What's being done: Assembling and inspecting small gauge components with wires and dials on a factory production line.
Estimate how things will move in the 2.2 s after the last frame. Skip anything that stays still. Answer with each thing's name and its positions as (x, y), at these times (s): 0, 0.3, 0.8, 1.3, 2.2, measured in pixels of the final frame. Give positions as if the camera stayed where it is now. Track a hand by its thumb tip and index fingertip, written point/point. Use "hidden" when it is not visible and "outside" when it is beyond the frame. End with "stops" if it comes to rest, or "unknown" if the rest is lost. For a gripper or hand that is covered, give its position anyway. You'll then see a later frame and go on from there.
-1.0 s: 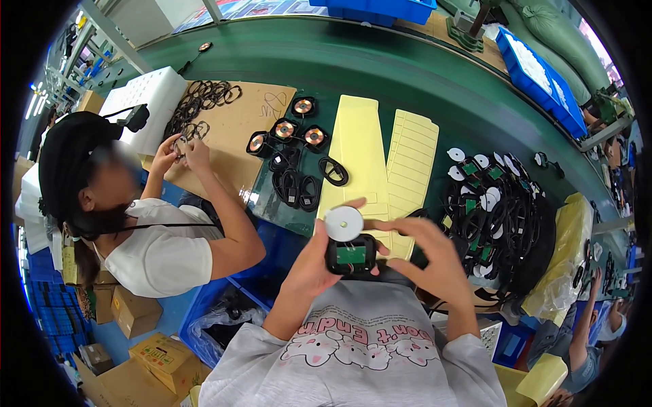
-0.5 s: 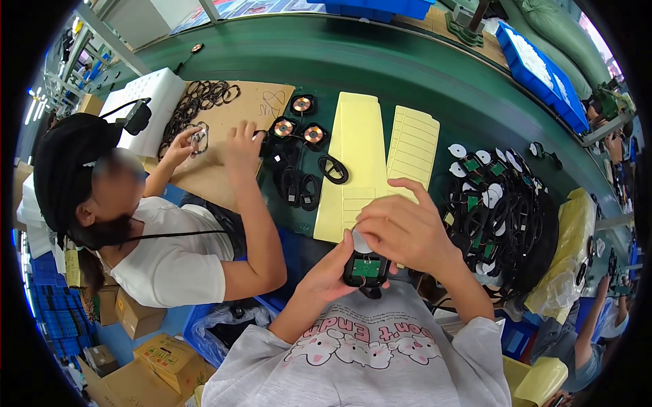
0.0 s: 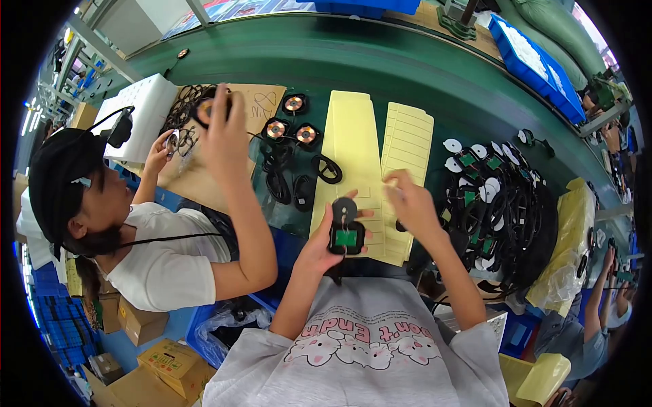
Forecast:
black wired housing with green circuit board and disc: (346, 238) (354, 229) (361, 241) (368, 248) (364, 227)
white round backing paper: (392, 184) (384, 194) (402, 240) (405, 253) hidden
left hand: (324, 202)/(353, 196) (338, 195)/(357, 189) (340, 199)/(363, 189) (345, 206)/(366, 191) (341, 201)/(355, 189)
right hand: (391, 194)/(392, 185) (372, 195)/(376, 190) (378, 240)/(378, 238) (382, 250)/(385, 248) (374, 240)/(374, 235)

